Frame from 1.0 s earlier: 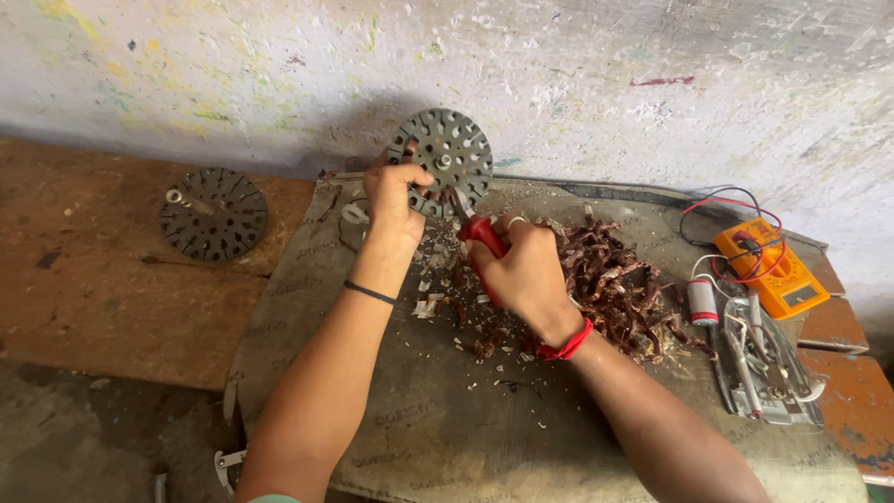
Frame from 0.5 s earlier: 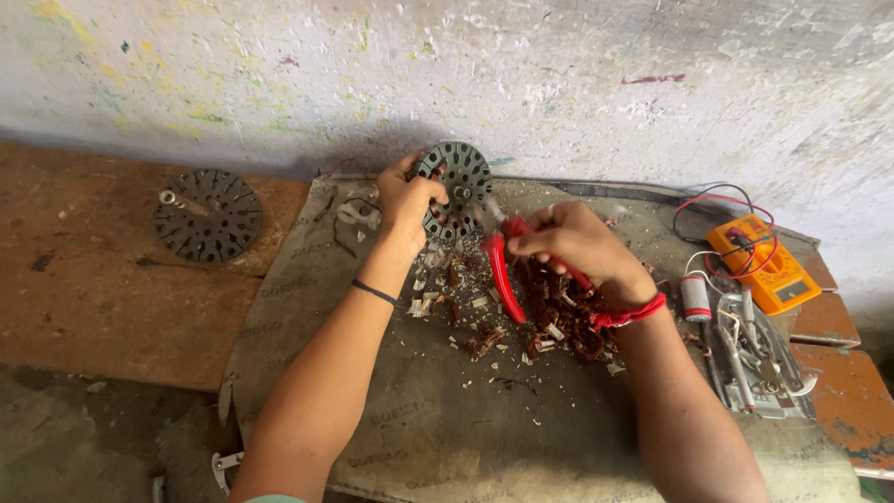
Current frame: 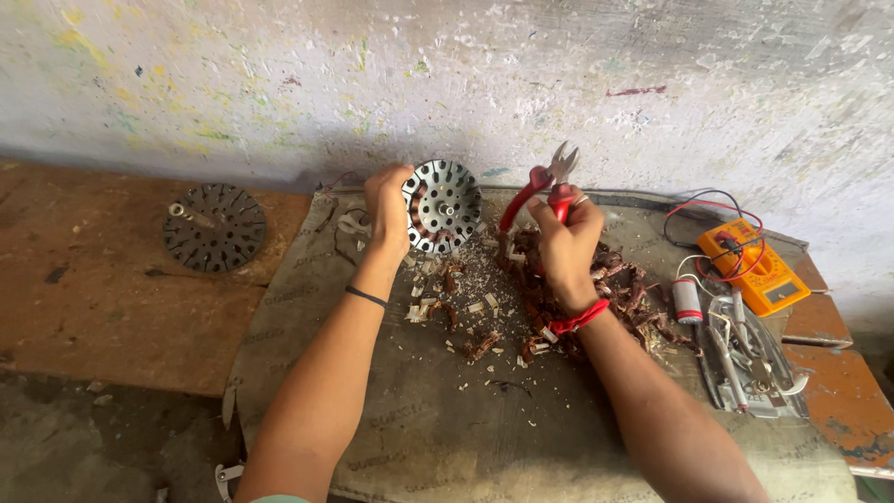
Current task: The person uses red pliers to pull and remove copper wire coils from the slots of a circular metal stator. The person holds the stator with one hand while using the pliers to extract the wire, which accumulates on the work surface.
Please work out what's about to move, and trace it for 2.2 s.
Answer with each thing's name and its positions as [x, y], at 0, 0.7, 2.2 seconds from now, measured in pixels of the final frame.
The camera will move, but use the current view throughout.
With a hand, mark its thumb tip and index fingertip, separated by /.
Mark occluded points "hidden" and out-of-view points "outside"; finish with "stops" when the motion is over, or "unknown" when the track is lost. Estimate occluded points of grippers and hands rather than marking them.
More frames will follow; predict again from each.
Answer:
red-handled pliers: [546, 189] [530, 205] [512, 217]
right hand: [536, 201]/[541, 202] [518, 213]/[522, 213] [502, 222]/[505, 225]

